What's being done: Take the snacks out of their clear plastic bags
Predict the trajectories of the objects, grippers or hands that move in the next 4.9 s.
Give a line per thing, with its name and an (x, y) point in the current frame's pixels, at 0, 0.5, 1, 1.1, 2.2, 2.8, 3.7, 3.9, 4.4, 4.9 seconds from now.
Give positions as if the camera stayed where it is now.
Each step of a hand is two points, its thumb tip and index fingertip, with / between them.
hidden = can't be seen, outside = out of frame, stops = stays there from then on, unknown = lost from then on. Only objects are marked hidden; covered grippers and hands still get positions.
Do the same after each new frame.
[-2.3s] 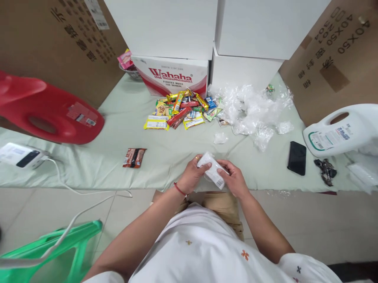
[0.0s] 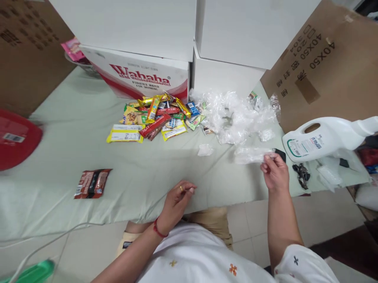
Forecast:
clear plastic wrap sheet: (251, 156) (196, 177) (180, 182) (179, 183) (179, 180) (174, 181) (176, 184) (175, 180) (174, 176) (188, 174)
left hand: (194, 187)/(198, 189) (194, 184)/(195, 187) (154, 176)/(157, 185) (147, 177)/(147, 182) (169, 185)/(172, 188) (125, 181)/(127, 188) (112, 184)/(115, 193) (119, 183)/(120, 193) (116, 196)/(113, 198) (190, 188)/(191, 178)
right hand: (264, 155)/(267, 156) (204, 167)/(203, 161) (194, 172)/(200, 174) (196, 172)/(202, 173) (176, 189)/(183, 175) (204, 182)/(206, 183) (211, 172)/(215, 169) (202, 174)/(206, 156) (195, 138)/(194, 134) (188, 190)/(182, 184)

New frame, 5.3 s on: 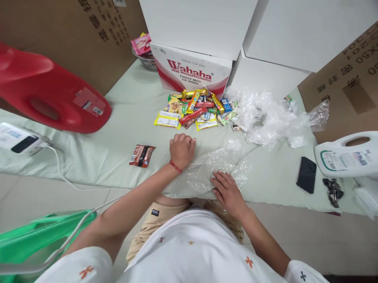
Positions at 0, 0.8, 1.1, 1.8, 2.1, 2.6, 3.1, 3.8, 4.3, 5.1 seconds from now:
clear plastic wrap sheet: (213, 169) (210, 165) (213, 164) (202, 174) (202, 174) (202, 174) (202, 174) (202, 174) (202, 174) (202, 163)
yellow and white snack packet: (207, 122) (207, 122) (207, 122) (207, 122) (207, 125) (211, 152) (197, 171) stops
yellow and white snack packet: (168, 119) (168, 119) (168, 119) (168, 119) (168, 119) (168, 119) (168, 119) (194, 170) (198, 168) (198, 168)
left hand: (200, 143)/(198, 148) (187, 131)/(189, 132) (207, 167)/(204, 170) (183, 171)/(189, 160) (187, 184)/(187, 162) (188, 189)/(187, 162) (186, 191)/(186, 163) (181, 185)/(181, 160) (175, 204)/(185, 202) (183, 160)/(179, 150)
right hand: (215, 190)/(208, 179) (215, 197)/(207, 190) (215, 196)/(208, 189) (208, 128)/(207, 114) (208, 134)/(210, 112) (209, 157)/(213, 142) (171, 131)/(172, 117) (198, 183)/(195, 163) (233, 203)/(221, 196) (206, 148)/(208, 144)

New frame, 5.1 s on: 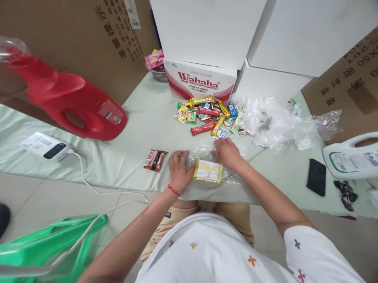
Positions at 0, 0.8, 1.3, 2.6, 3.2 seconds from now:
clear plastic wrap sheet: (211, 167) (207, 176) (208, 177) (216, 179) (207, 174)
brown snack pack with black band: (156, 160) (156, 160) hidden (147, 160) (147, 160)
right hand: (215, 152)/(217, 147) (206, 187)/(197, 177) (208, 186)/(196, 181) (226, 185)/(219, 187) (207, 173)/(207, 164)

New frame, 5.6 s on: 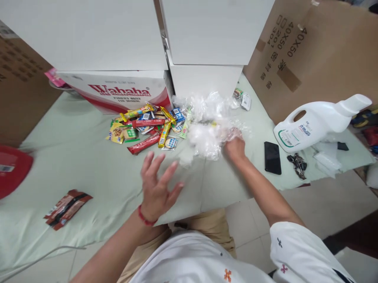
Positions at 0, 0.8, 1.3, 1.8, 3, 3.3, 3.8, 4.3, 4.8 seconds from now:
clear plastic wrap sheet: hidden (248, 121) (242, 92) stops
yellow and white snack packet: hidden (248, 121) (242, 92) stops
yellow and white snack packet: hidden (248, 121) (242, 92) stops
clear plastic wrap sheet: hidden hidden hidden (225, 152) (167, 194) (162, 188) (164, 189) (150, 211) (154, 209)
heap of crumpled clear plastic: (210, 126) (200, 126) (192, 133) stops
left hand: (184, 181)/(181, 166) (198, 141)/(196, 124) (124, 187)/(117, 176) (142, 189)/(145, 185) unknown
right hand: (227, 137)/(223, 133) (251, 118)/(253, 121) (245, 87)/(247, 88) (230, 147)/(232, 147) (174, 182)/(175, 179) (177, 186)/(178, 186) (176, 181)/(181, 174) (135, 210)/(146, 207) (169, 183)/(179, 184)

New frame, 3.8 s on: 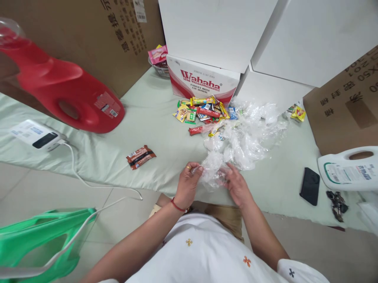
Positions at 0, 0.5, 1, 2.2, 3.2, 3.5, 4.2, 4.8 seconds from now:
clear plastic wrap sheet: (213, 171) (204, 184) (206, 184) (197, 169) (203, 174) (189, 178) (196, 175) (199, 179)
left hand: (203, 166)/(199, 167) (204, 170)/(204, 176) (186, 165)/(183, 172) (217, 179)/(218, 181) (187, 161)/(185, 168) (149, 159)/(145, 161) (188, 188)/(189, 168) (183, 194)/(186, 166)
right hand: (229, 169)/(226, 164) (203, 178)/(202, 180) (225, 168)/(226, 172) (233, 163)/(231, 163) (232, 162)/(231, 166) (223, 157)/(223, 162) (215, 149)/(216, 151) (212, 118)/(211, 112)

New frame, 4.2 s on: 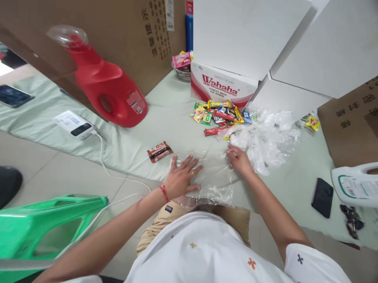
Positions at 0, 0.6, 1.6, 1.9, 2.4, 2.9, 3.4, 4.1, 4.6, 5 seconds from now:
pair of red snack sticks: (213, 131) (213, 131) (209, 136) (214, 139) (209, 164) (205, 165) (209, 164) (199, 174) (205, 176) (205, 176)
red snack stick: (224, 116) (224, 116) (224, 116) (224, 116) (224, 116) (224, 116) (224, 116) (224, 116) (215, 120) (215, 121)
left hand: (201, 186)/(203, 167) (196, 191)/(200, 164) (196, 191)/(200, 164) (196, 190)/(199, 163) (196, 190)/(195, 156) (196, 188)/(195, 156) (195, 190)/(197, 158) (195, 188)/(195, 157) (190, 183)/(191, 157) (187, 202)/(197, 192)
right hand: (230, 150)/(230, 153) (228, 121)/(227, 115) (217, 138)/(217, 132) (225, 145)/(225, 143) (213, 170)/(215, 166) (208, 174)/(209, 164) (214, 168)/(215, 164) (205, 178)/(203, 172) (216, 125)/(217, 120) (219, 125)/(221, 122)

